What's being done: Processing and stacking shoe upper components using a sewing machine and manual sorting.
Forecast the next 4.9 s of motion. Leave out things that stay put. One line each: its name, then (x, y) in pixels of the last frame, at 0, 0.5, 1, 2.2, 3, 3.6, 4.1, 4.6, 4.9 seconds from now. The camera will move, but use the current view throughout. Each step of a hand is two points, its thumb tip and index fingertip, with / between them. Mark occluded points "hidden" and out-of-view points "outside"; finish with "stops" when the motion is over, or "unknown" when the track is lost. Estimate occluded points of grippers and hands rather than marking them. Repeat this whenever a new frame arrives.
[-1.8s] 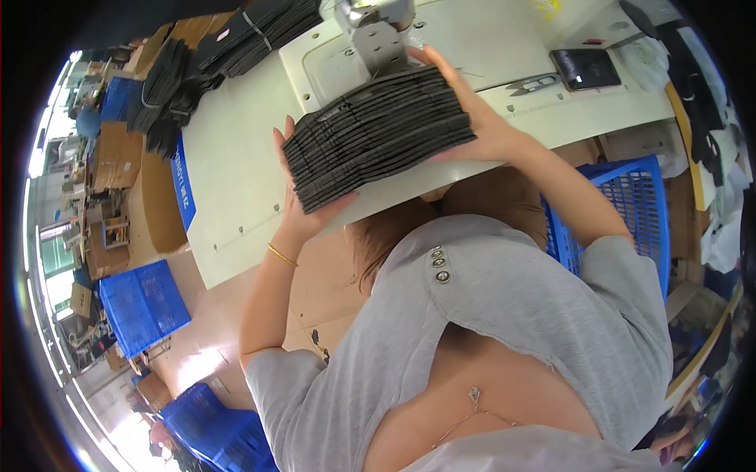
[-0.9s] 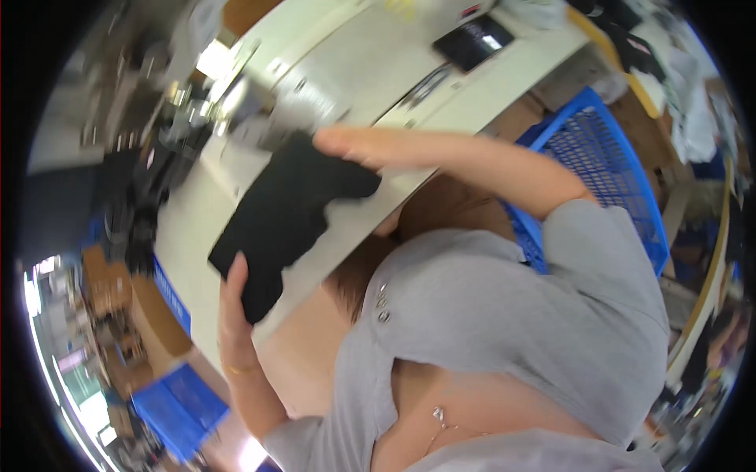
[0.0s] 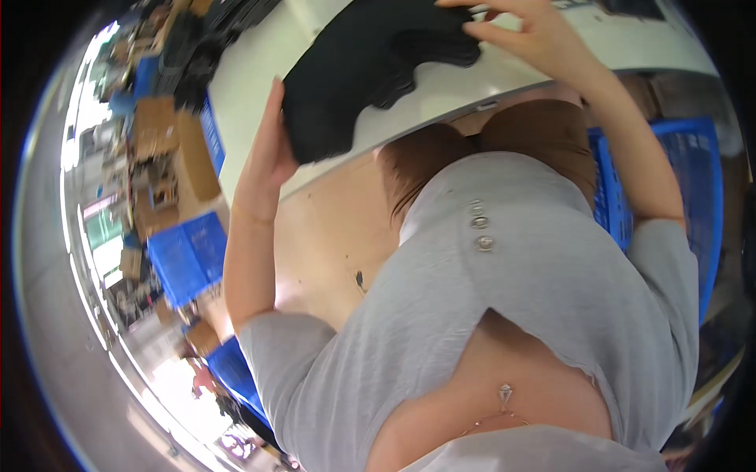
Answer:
stack of black shoe upper pieces: (360, 65) (354, 67) (355, 61) (422, 51) (413, 58) (422, 59) (455, 40) (349, 70) (349, 70)
loose black shoe upper pieces: hidden hidden (677, 122) (601, 163) (474, 92) (502, 72) (641, 50) (632, 92) (608, 101)
left hand: (280, 82)/(320, 87) (256, 95)/(318, 102) (283, 99)/(313, 102) (415, 20)/(402, 7) (407, 26)/(407, 7) (378, 18)/outside (417, 27)/(438, 2) (627, 131)/(609, 6) (626, 117)/(624, 49)
right hand: (473, 27)/(450, 5) outside unknown

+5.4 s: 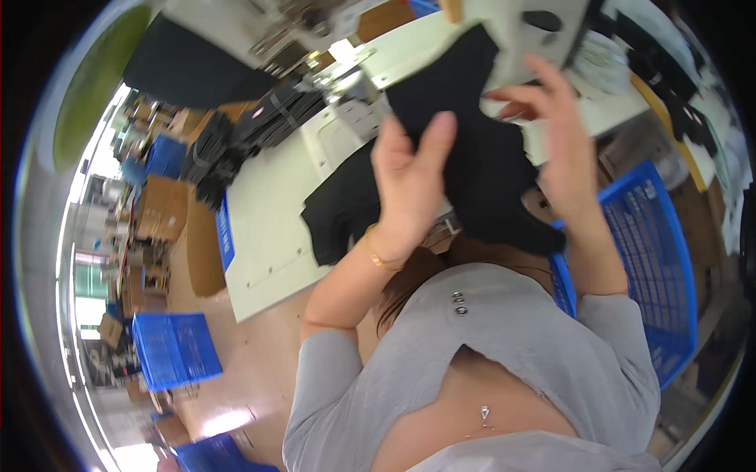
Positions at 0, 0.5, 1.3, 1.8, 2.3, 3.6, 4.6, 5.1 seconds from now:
stack of black shoe upper pieces: (348, 201) (348, 201) (369, 189) (352, 196) (340, 186) (351, 168) (379, 159) (380, 160)
loose black shoe upper pieces: (478, 153) (461, 133) (435, 93) stops
left hand: (450, 118)/(445, 95) (434, 130)/(426, 99) (309, 203)/(334, 209) (329, 221)/(330, 209) (334, 239)/(308, 204) (342, 227)/(293, 188) (371, 207)/(353, 150) (371, 212)/(357, 153)
right hand: (528, 109)/(526, 67) (489, 154)/(492, 122) (422, 133)/(421, 144) (401, 153)/(402, 150) (393, 202)/(380, 133) (420, 190)/(417, 149) (431, 198)/(427, 166) (424, 200)/(421, 161)

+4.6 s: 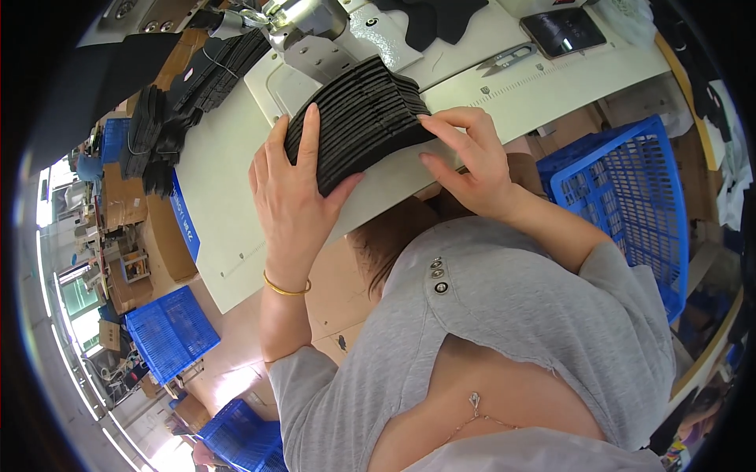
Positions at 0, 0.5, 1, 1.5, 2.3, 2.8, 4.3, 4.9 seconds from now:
stack of black shoe upper pieces: (358, 122) (359, 126) (364, 126) (363, 129) (364, 130) (367, 134) (363, 147) (199, 222)
white rubber band: (220, 65) (220, 65) (220, 65) (220, 65) (220, 65) (220, 65) (220, 65) (227, 41)
right hand: (428, 157)/(425, 121) (421, 164)/(419, 117) (424, 170)/(427, 134) (424, 177)/(423, 135) (423, 177)/(422, 124) (418, 180)/(416, 111) (423, 176)/(410, 71) (209, 39)/(253, 10)

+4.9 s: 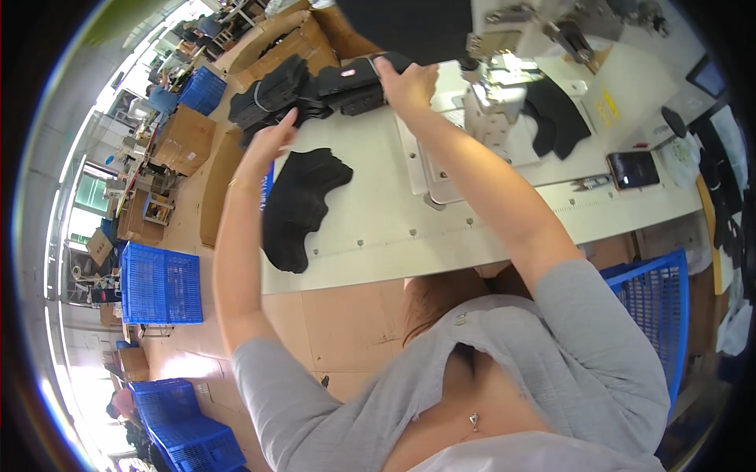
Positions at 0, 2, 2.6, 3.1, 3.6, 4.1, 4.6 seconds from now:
stack of black shoe uppers with pink sticker: (360, 83) (416, 225) (486, 293) (516, 276) (477, 214) (470, 210) (445, 204)
white rubber band: (374, 71) (497, 246) (516, 177) (496, 145) (544, 117) (557, 128) (557, 128)
left hand: (286, 122)/(285, 138) (396, 247)/(408, 221) (472, 318)/(485, 226) (470, 289)/(531, 200) (452, 240)/(478, 175) (440, 248)/(475, 173) (397, 264)/(337, 180)
right hand: (371, 61)/(409, 58) (549, 245)/(551, 253) (536, 156)/(530, 163) (512, 126)/(508, 135) (541, 126)/(543, 118) (489, 245)/(498, 145) (498, 217)/(496, 141)

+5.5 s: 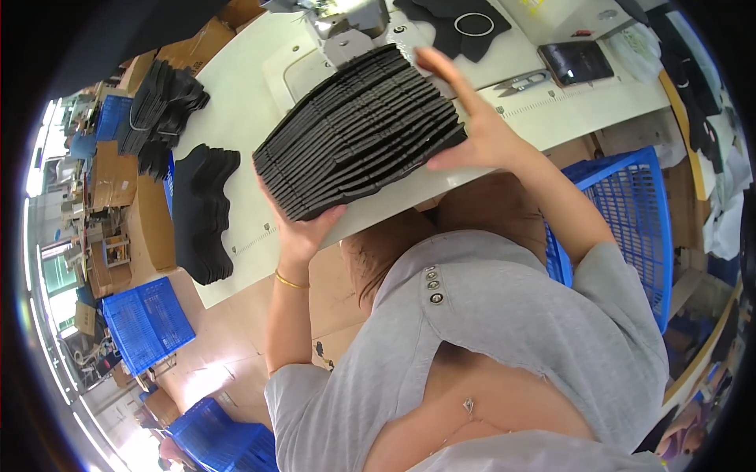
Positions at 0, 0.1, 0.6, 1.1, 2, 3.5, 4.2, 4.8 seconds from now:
stack of black shoe uppers with pink sticker: (357, 132) (358, 133) (360, 141) (373, 139) (370, 136) (370, 140) (376, 142) (376, 143)
left hand: (345, 211)/(269, 162) (343, 213)/(269, 164) (341, 210)/(297, 170) (339, 207)/(306, 176) (340, 214)/(307, 175) (336, 220)/(303, 183) (329, 229)/(284, 179) (337, 224)/(283, 173)
right hand: (429, 154)/(426, 53) (459, 140)/(483, 73) (466, 177)/(486, 149) (457, 181)/(473, 133) (437, 177)/(448, 103) (445, 183)/(448, 70) (453, 122)/(421, 46) (448, 94)/(418, 28)

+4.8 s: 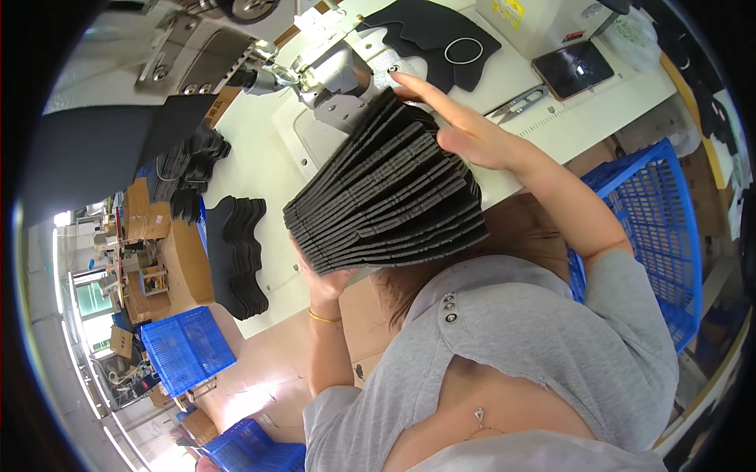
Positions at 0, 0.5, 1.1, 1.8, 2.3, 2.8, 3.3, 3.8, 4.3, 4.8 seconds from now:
stack of black shoe uppers with pink sticker: (384, 189) (386, 202) (355, 215) (363, 226) (366, 225) (355, 227) (356, 224) (332, 223) (342, 212) (350, 194)
left hand: (360, 262)/(307, 217) (346, 246)/(305, 207) (285, 239)/(310, 231) (288, 237)/(318, 236) (278, 231)/(319, 248) (279, 232)/(299, 243) (286, 232)/(310, 244) (247, 264)/(268, 227) (360, 338)/(283, 258) (367, 278)/(282, 236)
right hand: (435, 142)/(403, 73) (478, 203)/(432, 99) (397, 159)/(388, 156) (395, 129)/(390, 154) (399, 118)/(403, 158) (450, 201)/(400, 131) (425, 220)/(408, 133) (381, 199)/(372, 108) (401, 178)/(384, 122) (427, 163)/(422, 123)

